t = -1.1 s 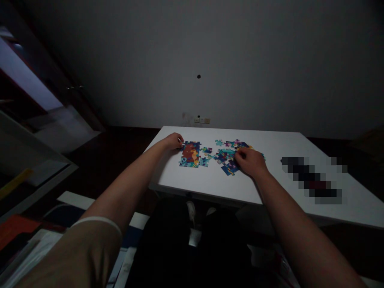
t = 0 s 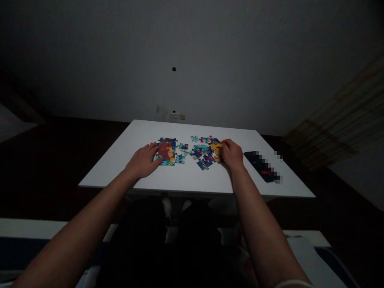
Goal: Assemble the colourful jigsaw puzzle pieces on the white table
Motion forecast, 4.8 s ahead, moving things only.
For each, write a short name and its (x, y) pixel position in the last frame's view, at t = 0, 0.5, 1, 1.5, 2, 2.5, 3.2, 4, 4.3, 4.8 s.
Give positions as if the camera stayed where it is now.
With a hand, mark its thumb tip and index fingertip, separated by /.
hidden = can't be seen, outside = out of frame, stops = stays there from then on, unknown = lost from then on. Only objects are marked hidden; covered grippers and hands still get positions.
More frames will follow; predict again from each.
dark purple puzzle piece: hidden hidden (209, 155) (207, 145) (150, 145) (147, 147) stops
teal patterned puzzle piece: (181, 159) (181, 159) (181, 159) (181, 159) (181, 159) (181, 159) (181, 159) (181, 159) (181, 159) (176, 167)
left hand: (162, 158)/(161, 147) (161, 157)/(160, 152) (152, 165)/(154, 158) (152, 166)/(153, 159) (151, 166)/(153, 162) (151, 165)/(151, 161) (154, 162)/(150, 152) (129, 161)/(137, 158) (129, 162)/(137, 159) (131, 163)/(138, 162)
right hand: (224, 144)/(219, 144) (209, 162)/(206, 155) (209, 161)/(204, 157) (206, 152)/(202, 147) (150, 146)/(148, 143) (147, 148)/(143, 147) (209, 164)/(207, 162) (180, 163)/(178, 158) (182, 166)/(179, 160) (182, 170)/(179, 162)

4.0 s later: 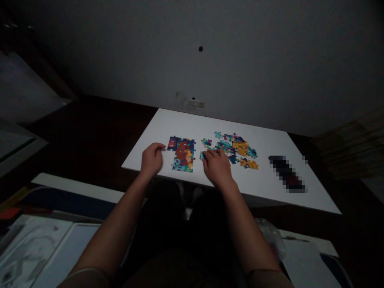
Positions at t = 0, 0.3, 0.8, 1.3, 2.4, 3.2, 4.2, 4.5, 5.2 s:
teal patterned puzzle piece: (203, 156) (203, 156) (200, 161) (201, 162) (171, 164) stops
turquoise puzzle piece: (252, 153) (252, 153) (252, 153) (252, 153) (252, 153) (252, 153) (252, 152) (252, 152) (228, 158)
left hand: (159, 151)/(165, 149) (159, 151)/(166, 150) (161, 153)/(167, 152) (162, 154)/(168, 154) (165, 165)/(170, 162) (176, 178)/(175, 162) (172, 179)/(175, 165) stops
right hand: (204, 159)/(202, 153) (206, 162)/(203, 155) (205, 165)/(202, 157) (203, 165)/(204, 159) (234, 171)/(230, 167) (259, 177)/(254, 175) (254, 160)/(252, 153) (252, 156)/(255, 151) (232, 158)/(232, 155)

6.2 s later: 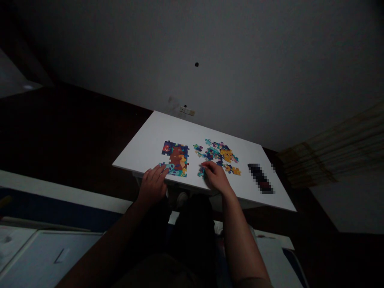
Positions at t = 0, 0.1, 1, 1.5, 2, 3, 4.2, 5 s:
turquoise puzzle piece: (202, 170) (207, 172) (224, 176) (224, 176) hidden hidden hidden hidden
blue edge puzzle piece: (212, 167) (212, 167) (212, 167) (212, 167) (212, 167) (212, 167) (209, 163) (204, 163)
right hand: (205, 168)/(201, 166) (211, 171)/(206, 169) (229, 175)/(225, 174) (228, 174)/(224, 169) (225, 174)/(222, 169) (226, 174)/(224, 169) (210, 167)/(211, 156) (215, 162)/(212, 160)

